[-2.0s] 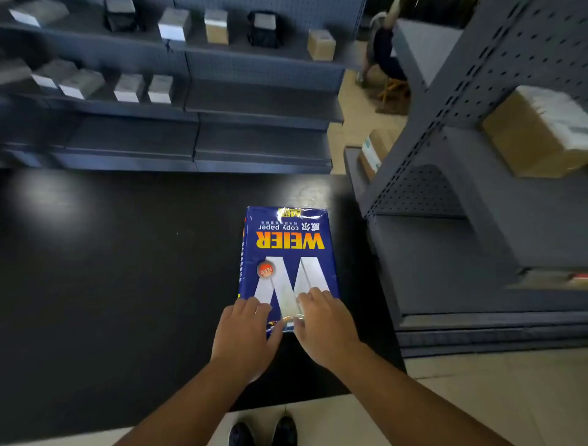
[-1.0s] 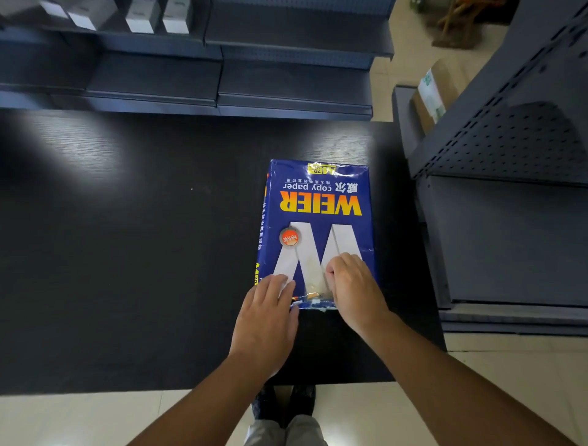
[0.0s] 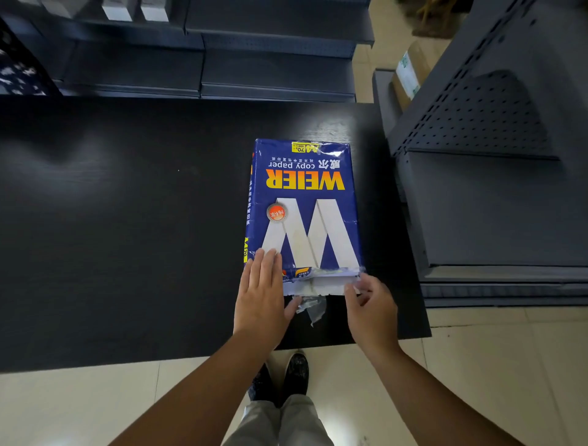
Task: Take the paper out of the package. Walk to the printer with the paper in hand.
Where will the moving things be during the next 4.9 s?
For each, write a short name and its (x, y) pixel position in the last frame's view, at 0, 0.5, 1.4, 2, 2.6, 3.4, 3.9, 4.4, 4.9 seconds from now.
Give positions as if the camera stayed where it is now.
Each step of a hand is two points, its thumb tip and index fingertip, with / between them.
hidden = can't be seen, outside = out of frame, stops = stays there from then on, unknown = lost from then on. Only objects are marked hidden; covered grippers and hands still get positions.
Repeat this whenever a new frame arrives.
stack of white paper: hidden hidden (313, 306) (322, 355) outside hidden hidden hidden hidden
left hand: (302, 293)/(277, 250) (303, 292)/(277, 249) (261, 291)/(252, 280) (268, 376)/(253, 336) outside unknown
right hand: (349, 283)/(357, 273) (352, 273)/(358, 270) (365, 320)/(367, 313) (373, 377)/(375, 340) outside outside outside unknown

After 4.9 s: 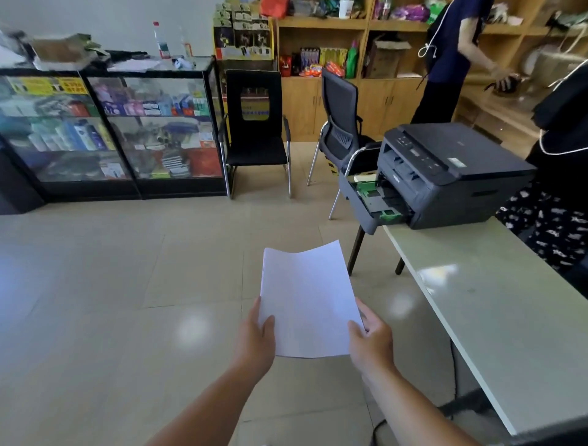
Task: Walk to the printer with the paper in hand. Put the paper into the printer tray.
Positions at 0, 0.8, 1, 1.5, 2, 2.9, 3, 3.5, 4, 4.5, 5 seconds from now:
stack of white paper: (309, 303) (324, 183) (339, 177) (358, 175) (354, 179) (371, 189) (372, 191) (378, 193) stops
left hand: (270, 317)/(267, 293) (300, 189)/(296, 179) (315, 180)/(310, 172) (336, 171)/(337, 165) (336, 171)/(345, 168) (355, 176)/(364, 176) (357, 179)/(364, 180) (364, 176)/(368, 180) (363, 176)/(367, 179) (364, 177)/(368, 179) (360, 180)/(367, 180)
right hand: (357, 330)/(349, 300) (353, 199)/(350, 182) (364, 193)/(363, 179) (376, 192)/(379, 182) (358, 196)/(367, 192) (369, 206)/(381, 209) (370, 206)/(382, 209) (384, 209)/(395, 211) (386, 213)/(395, 215) (385, 213)/(390, 217) (386, 218)/(385, 217)

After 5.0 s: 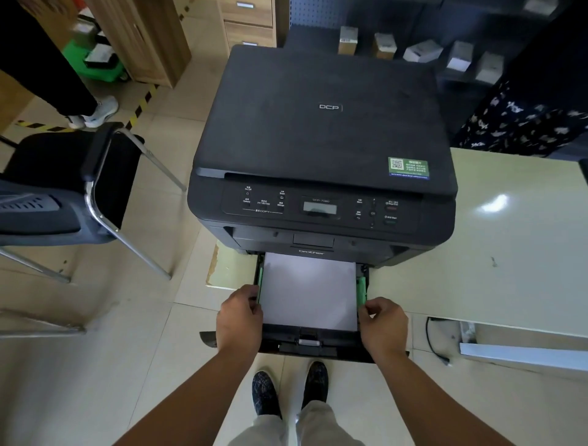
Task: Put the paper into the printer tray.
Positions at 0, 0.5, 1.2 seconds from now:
stack of white paper: (309, 292) (308, 293) (310, 276)
black printer paper tray with green guides: (309, 312) (309, 309) (309, 288)
left hand: (252, 307)/(258, 291) (266, 307)/(263, 295) (285, 349)/(274, 364)
right hand: (364, 309)/(362, 309) (359, 309)/(357, 308) (312, 358)/(314, 330)

